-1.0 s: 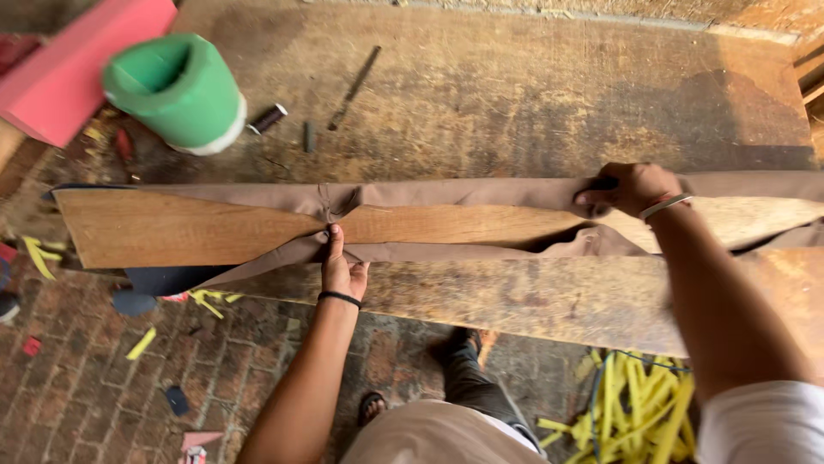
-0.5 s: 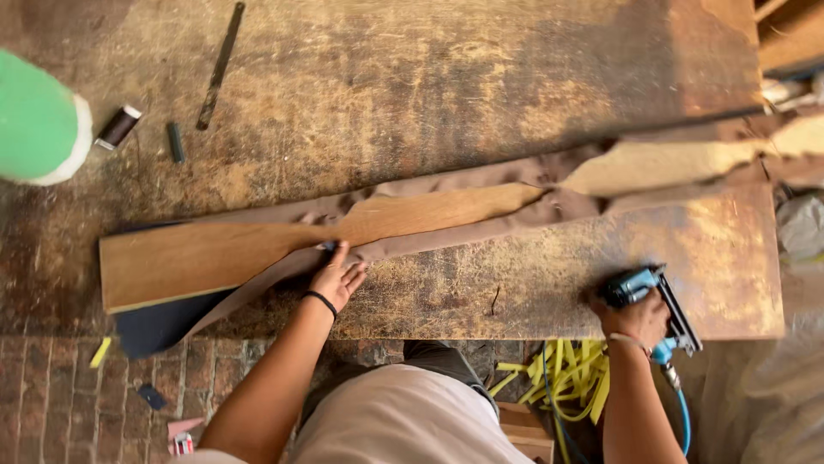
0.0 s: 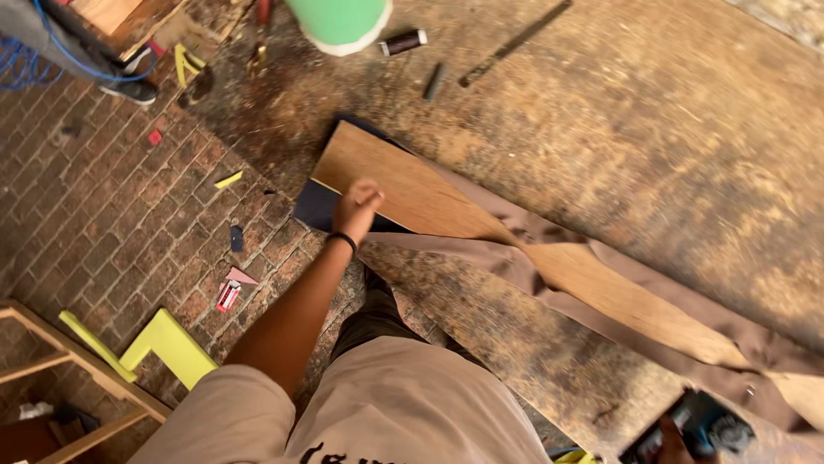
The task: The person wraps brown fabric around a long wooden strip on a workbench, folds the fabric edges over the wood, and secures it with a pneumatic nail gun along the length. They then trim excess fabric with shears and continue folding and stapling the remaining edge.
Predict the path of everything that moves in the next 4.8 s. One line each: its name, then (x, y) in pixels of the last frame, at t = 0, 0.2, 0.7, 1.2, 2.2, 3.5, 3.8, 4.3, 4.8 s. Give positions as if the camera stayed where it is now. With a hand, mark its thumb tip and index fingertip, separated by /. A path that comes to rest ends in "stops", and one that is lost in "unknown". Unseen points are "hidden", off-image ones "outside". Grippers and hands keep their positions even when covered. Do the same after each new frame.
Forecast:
long wooden strip: (566, 268) (566, 268) (517, 271) (492, 260) (479, 256) stops
brown fabric: (528, 264) (520, 265) (530, 271) (539, 267) (502, 300) (514, 296) (493, 297) (482, 288) (513, 255)
blue pneumatic nail gun: (695, 428) (614, 341) (438, 239) (443, 228) (454, 238) (429, 226) (374, 242) (387, 217) (391, 211)
left hand: (384, 192)/(376, 183) (337, 151)/(326, 153) (349, 195)/(352, 190) (355, 186)/(353, 181) (329, 231)/(330, 235) (353, 207)/(351, 215) (357, 207)/(354, 215) (350, 194)/(354, 192) (389, 166)/(388, 164)
right hand: (668, 398)/(682, 422) (585, 338)/(590, 355) (416, 255)/(442, 241) (425, 242)/(428, 209) (351, 230)/(371, 217) (422, 256)/(450, 236) (379, 268)/(397, 270) (394, 245)/(410, 235) (407, 239)/(420, 229)

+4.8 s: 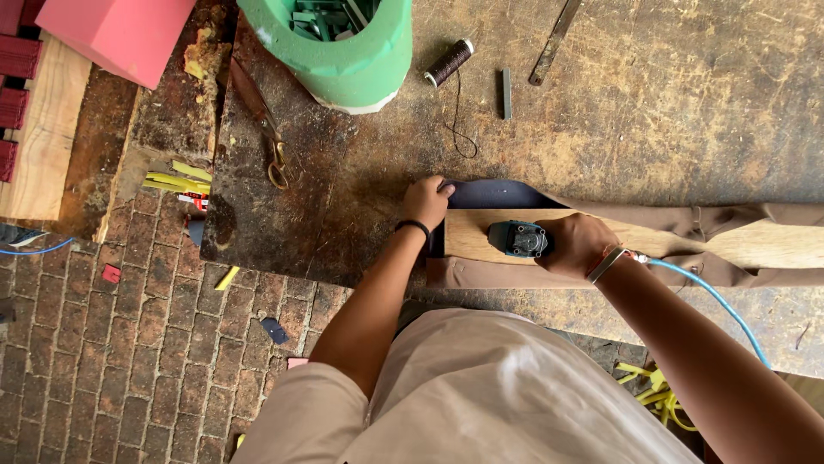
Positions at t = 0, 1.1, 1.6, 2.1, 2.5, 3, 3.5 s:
brown fabric: (669, 222) (650, 223) (637, 229) (661, 224) (556, 277) stops
blue pneumatic nail gun: (524, 238) (498, 219) (510, 234) (620, 222) (615, 239) stops
brass-handled shears: (264, 129) (264, 129) (264, 129) (264, 129) (264, 129) (254, 110) (390, 241)
left hand: (455, 184)/(447, 182) (435, 234)/(437, 234) (433, 226)/(435, 222) (409, 212)/(411, 203) (337, 192)/(322, 186) (301, 141)/(275, 132) (410, 264)/(409, 263)
right hand: (539, 254)/(538, 237) (515, 243)/(528, 233) (520, 248)/(538, 236) (603, 241)/(616, 205) (502, 207)/(493, 196) (444, 234)/(438, 224) (403, 296)/(389, 283)

